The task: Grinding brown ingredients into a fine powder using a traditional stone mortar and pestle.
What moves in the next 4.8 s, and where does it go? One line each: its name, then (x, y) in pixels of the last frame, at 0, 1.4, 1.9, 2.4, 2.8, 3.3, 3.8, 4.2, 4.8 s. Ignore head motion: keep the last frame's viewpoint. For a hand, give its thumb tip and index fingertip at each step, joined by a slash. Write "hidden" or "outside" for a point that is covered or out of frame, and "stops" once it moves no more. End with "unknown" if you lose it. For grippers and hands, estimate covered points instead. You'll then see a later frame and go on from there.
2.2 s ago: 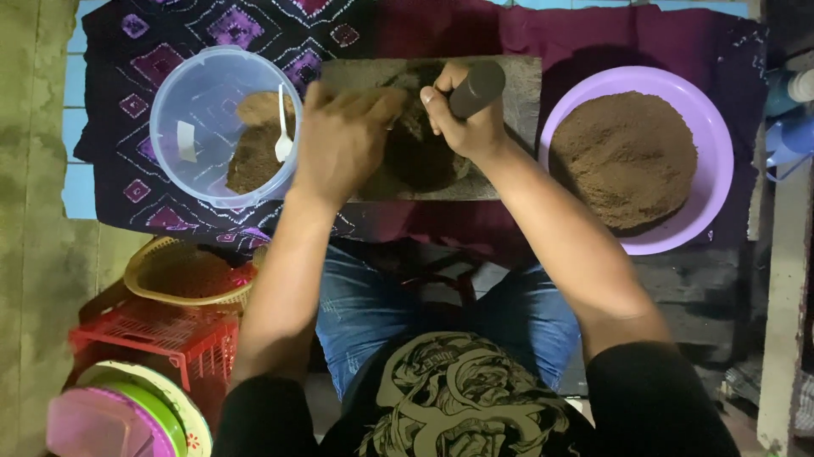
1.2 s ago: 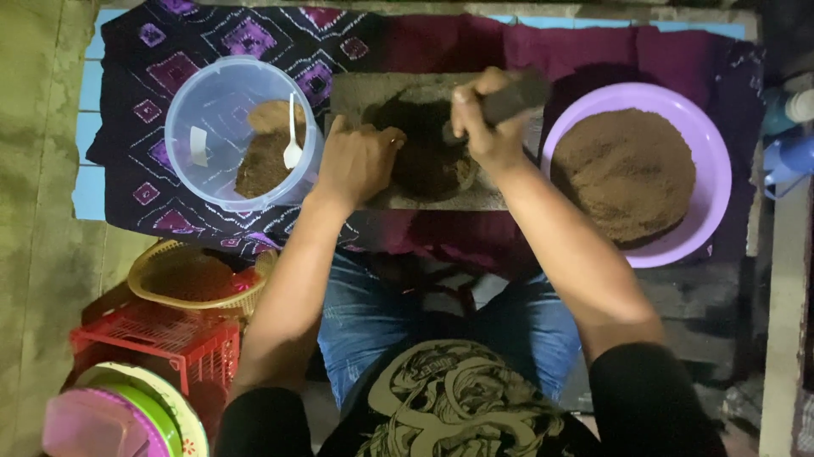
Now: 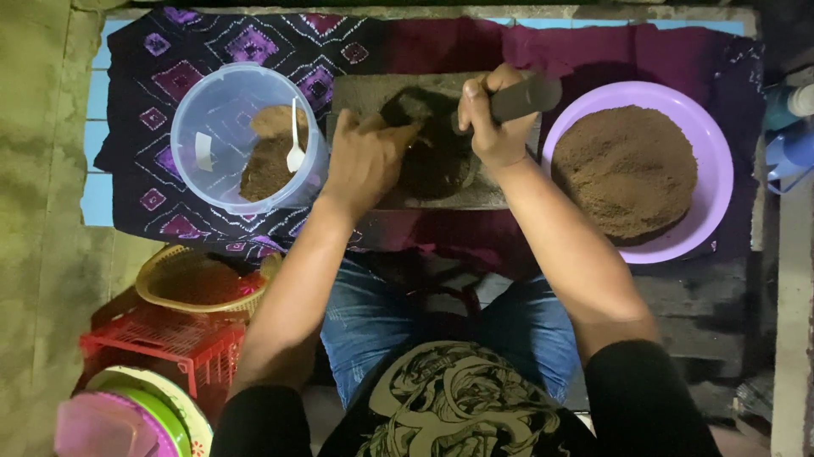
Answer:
dark cylindrical pestle: (501, 107) (482, 111) (472, 116) (478, 114) (487, 99) (486, 103) (485, 104) (490, 103) (507, 108)
small metal spoon: hidden (416, 141) (415, 117) (416, 125) (416, 131) (416, 139) hidden hidden hidden
left hand: (394, 146)/(417, 136) (395, 132)/(389, 146) (410, 133)/(408, 152) (414, 132)/(407, 144) (405, 131)/(400, 135) (414, 123)/(418, 111) (400, 137)/(415, 141) (399, 124)/(408, 115) (407, 136)/(423, 137)
right hand: (469, 85)/(480, 106) (448, 93)/(461, 116) (445, 94)/(460, 119) (449, 89)/(462, 120) (456, 80)/(470, 103) (456, 82)/(468, 103) (457, 81)/(471, 103) (458, 83)/(469, 105) (483, 81)/(495, 102)

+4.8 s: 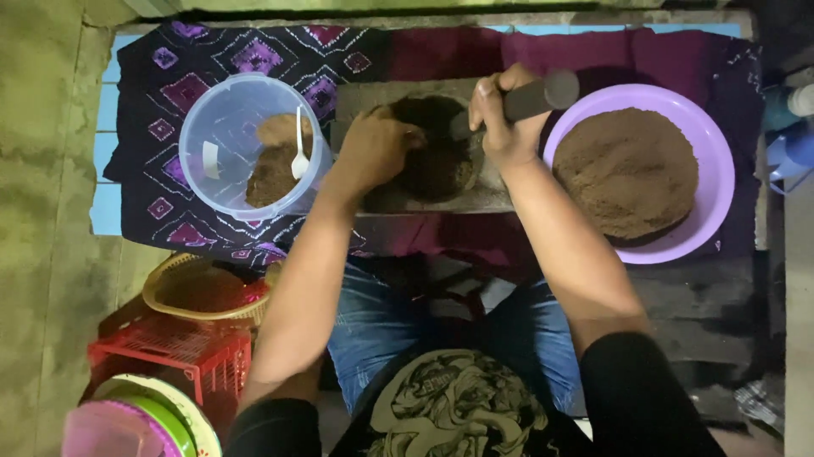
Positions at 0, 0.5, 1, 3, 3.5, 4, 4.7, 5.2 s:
dark cylindrical pestle: (509, 108) (507, 106) (503, 147) (478, 171) (504, 169) (497, 160) (449, 151) (445, 160)
left hand: (410, 138)/(426, 140) (403, 174)/(414, 166) (382, 131)/(381, 130) (384, 132)/(379, 130) (384, 133)/(381, 132) (383, 130)/(382, 128) (375, 125)/(377, 126) (374, 125)/(381, 106)
right hand: (485, 82)/(497, 102) (479, 86)/(490, 103) (468, 115)/(475, 152) (449, 149)/(454, 176) (481, 151)/(493, 172) (469, 139)/(483, 171) (415, 133)/(428, 162) (430, 137)/(429, 155)

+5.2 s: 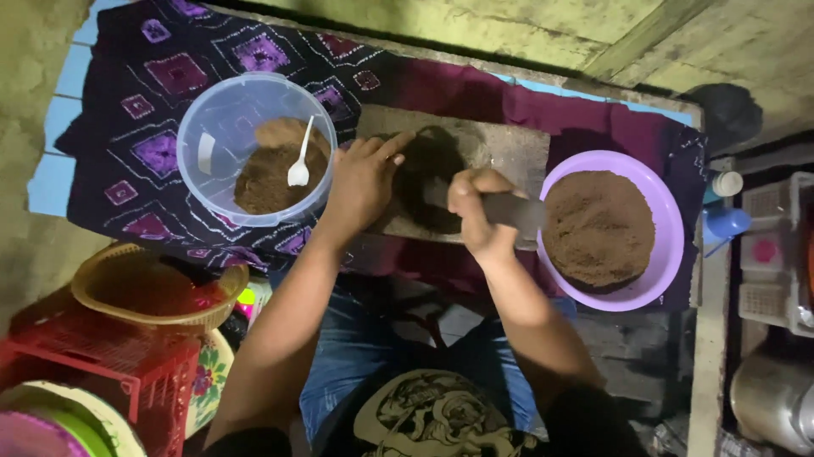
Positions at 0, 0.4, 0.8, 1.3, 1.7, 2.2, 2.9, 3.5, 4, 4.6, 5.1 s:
dark cylindrical pestle: (481, 204) (487, 191) (489, 196) (510, 213) (502, 207) (506, 209) (540, 198) (541, 198) (542, 198) (543, 199) (513, 177)
small metal spoon: hidden hidden hidden hidden hidden hidden (406, 166) (404, 182) (407, 179) hidden hidden
left hand: (402, 155)/(411, 137) (403, 155)/(412, 142) (404, 156)/(406, 150) (402, 155)/(407, 149) (403, 153)/(409, 148) (403, 156)/(405, 155) (408, 159)/(413, 158) (413, 173)/(407, 177) (411, 169)/(408, 172) (402, 155)/(408, 151) (395, 147)/(400, 149)
right hand: (469, 180)/(466, 197) (472, 166)/(473, 187) (474, 169)/(479, 183) (491, 189)/(506, 215) (484, 187)/(491, 203) (485, 190)/(496, 206) (579, 188)/(570, 211) (595, 181)/(583, 204) (595, 180)/(583, 203) (596, 180)/(581, 204) (518, 150)/(530, 159)

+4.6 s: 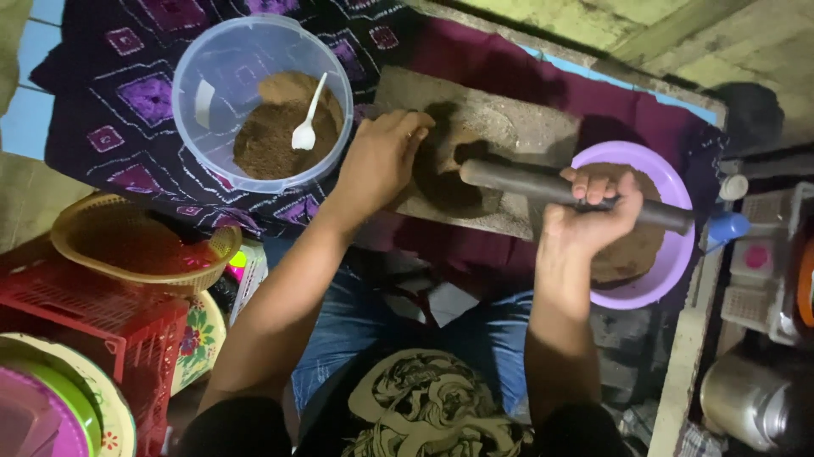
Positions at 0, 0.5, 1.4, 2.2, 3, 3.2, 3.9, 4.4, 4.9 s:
dark cylindrical pestle: (570, 193) (544, 167) (533, 210) (519, 207) (514, 198) (550, 218) (538, 174) (534, 197) (543, 173)
right hand: (630, 178)/(610, 202) (553, 138)/(564, 149) (519, 192)/(531, 210) (491, 185)/(489, 212) (495, 172)/(491, 196) (523, 183)/(518, 209) (517, 143)/(525, 162) (528, 167)/(534, 186) (527, 145)/(536, 161)

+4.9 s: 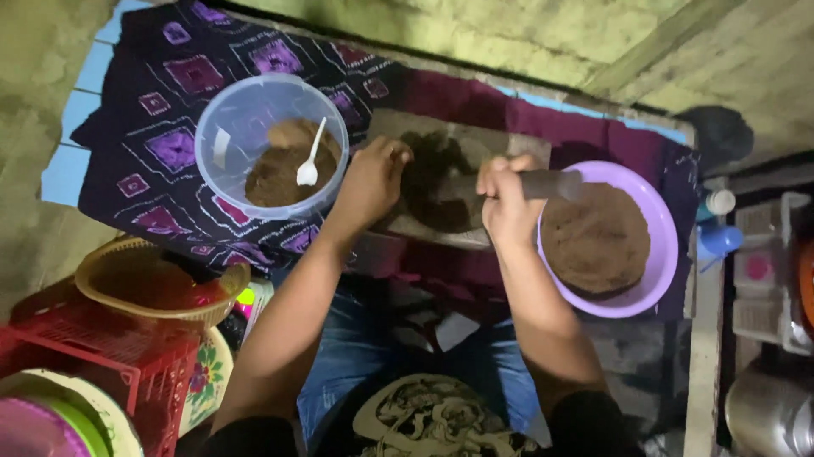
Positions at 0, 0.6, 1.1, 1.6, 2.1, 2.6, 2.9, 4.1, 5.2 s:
dark cylindrical pestle: (511, 185) (495, 162) (506, 208) (495, 219) (496, 228) (514, 217) (508, 213) (499, 194) (533, 231)
right hand: (495, 163)/(504, 176) (479, 136)/(490, 159) (488, 192)/(501, 211) (473, 200)/(482, 227) (489, 213)/(491, 236) (507, 211)/(510, 229) (494, 202)/(499, 226) (484, 182)/(497, 194) (505, 210)/(515, 232)

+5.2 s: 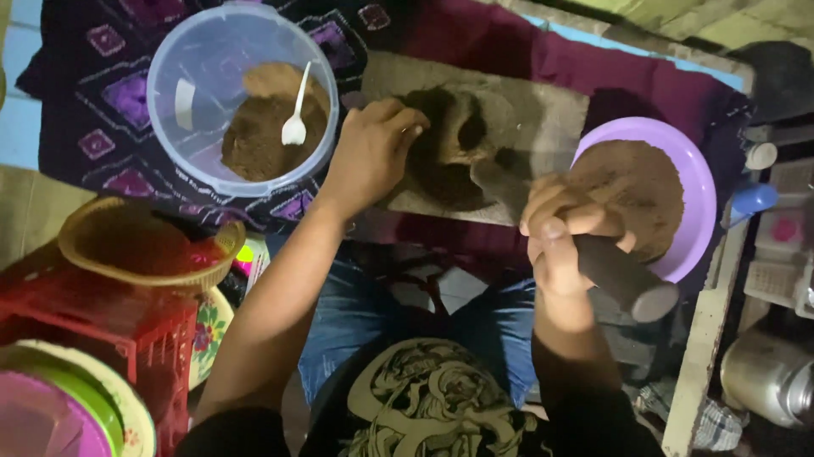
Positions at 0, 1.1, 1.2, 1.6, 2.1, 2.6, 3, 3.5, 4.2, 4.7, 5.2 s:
dark cylindrical pestle: (565, 234) (571, 150) (570, 148) (574, 147) (574, 152) (578, 151) (578, 149) (577, 149) (571, 130) (574, 139) (576, 140)
left hand: (420, 124)/(425, 128) (438, 145)/(441, 146) (438, 153)/(444, 157) (451, 126)/(448, 131) (443, 141)/(442, 142) (443, 151)/(436, 152) (471, 114)/(478, 110) (441, 145)/(460, 148) (436, 168)/(445, 165) (431, 172)/(438, 183) (435, 145)/(428, 156)
right hand: (532, 205)/(541, 232) (541, 125)/(542, 147) (542, 124)/(544, 148) (545, 124)/(546, 147) (552, 124)/(560, 147) (552, 123)/(555, 145) (551, 121)/(560, 145) (549, 121)/(558, 142) (539, 113)/(555, 121) (540, 119)/(555, 130) (541, 123)/(554, 135)

